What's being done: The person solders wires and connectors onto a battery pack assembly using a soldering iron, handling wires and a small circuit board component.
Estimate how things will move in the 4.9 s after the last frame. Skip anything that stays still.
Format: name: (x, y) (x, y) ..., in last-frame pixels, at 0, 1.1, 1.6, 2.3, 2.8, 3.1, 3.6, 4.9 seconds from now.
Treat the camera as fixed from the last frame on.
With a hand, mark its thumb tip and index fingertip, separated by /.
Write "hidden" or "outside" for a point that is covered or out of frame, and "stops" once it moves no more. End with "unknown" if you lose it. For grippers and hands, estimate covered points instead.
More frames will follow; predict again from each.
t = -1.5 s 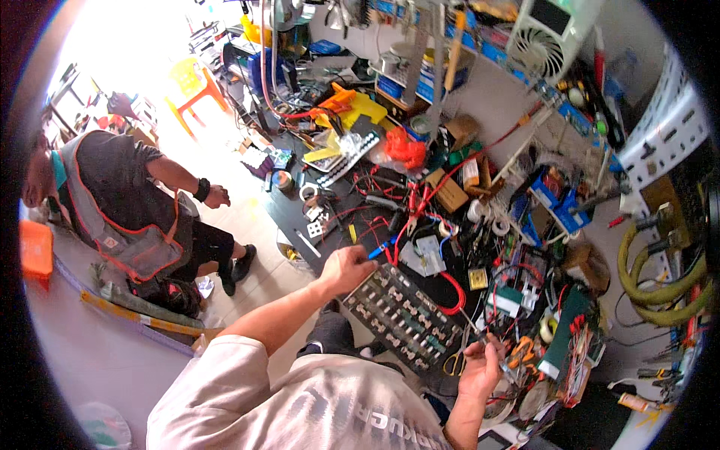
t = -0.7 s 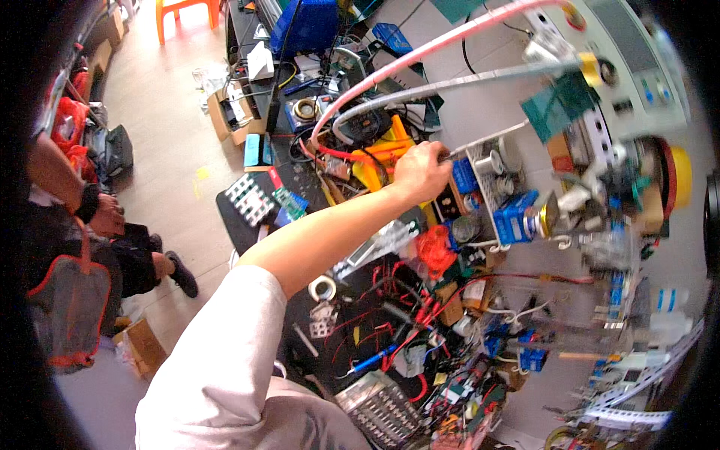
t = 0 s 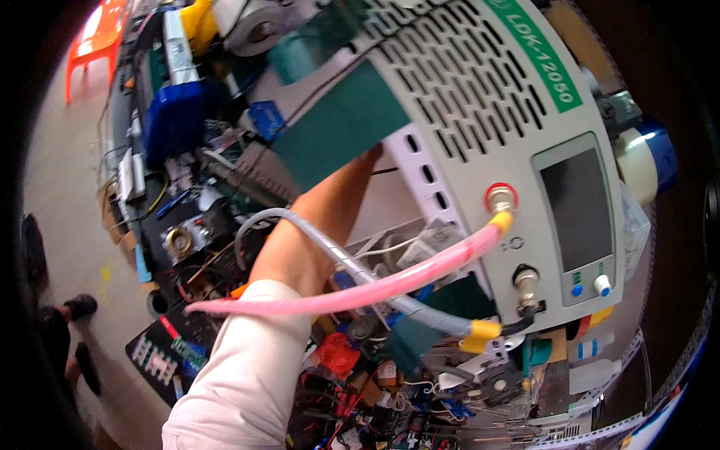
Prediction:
left hand: (379, 118)/(375, 117) (325, 311)/(332, 312) outside outside outside outside outside outside/(385, 448)
right hand: (439, 447)/(433, 443) outside outside outside outside outside outside outside

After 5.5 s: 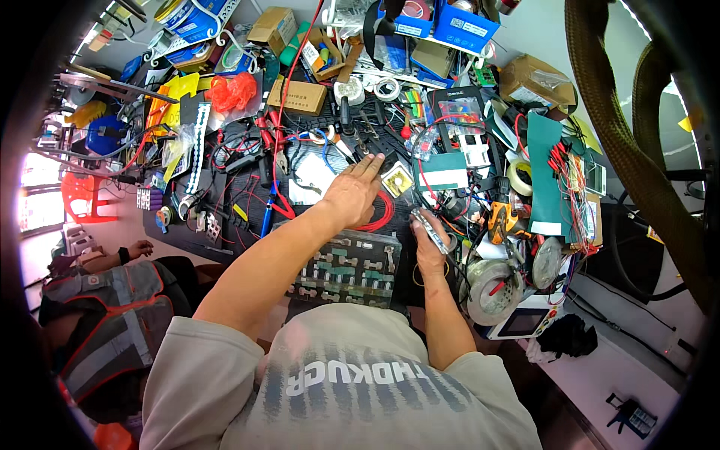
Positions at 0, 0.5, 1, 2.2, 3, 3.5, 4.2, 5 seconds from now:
soldering iron with clear handle: (428, 228) (426, 212) (426, 209) (416, 237) (453, 281) (478, 293) (445, 301) (435, 314)
left hand: (369, 206)/(377, 174) (365, 200)/(372, 181) (366, 197)/(372, 184) (365, 194)/(370, 182) (363, 194)/(367, 182) (367, 194)/(371, 179) (424, 309)/(433, 304) (427, 320)/(433, 309)
right hand: (418, 223)/(421, 212) (434, 207)/(422, 210) (438, 207)/(430, 209) (413, 227)/(410, 215) (437, 270)/(450, 251) (475, 291)/(482, 273) (428, 289)/(448, 282) (417, 300)/(438, 295)

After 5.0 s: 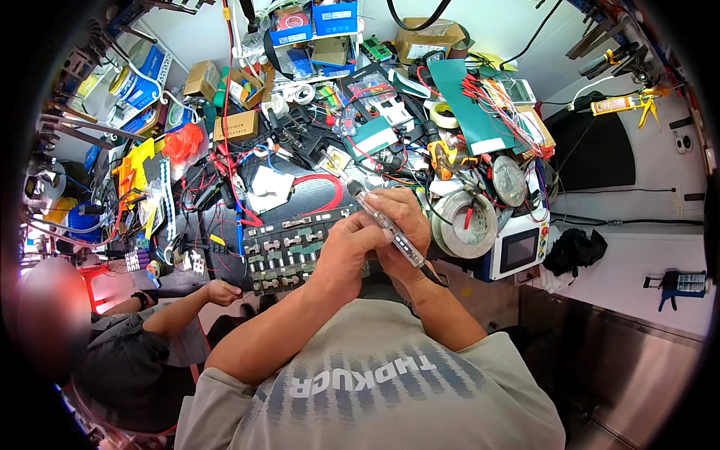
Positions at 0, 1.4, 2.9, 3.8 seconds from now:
soldering iron with clear handle: (384, 222) (376, 235) (379, 226) (380, 225)
right hand: (365, 218)/(373, 197) (363, 235)/(365, 214) (364, 225)/(366, 203) (365, 225)/(368, 203)

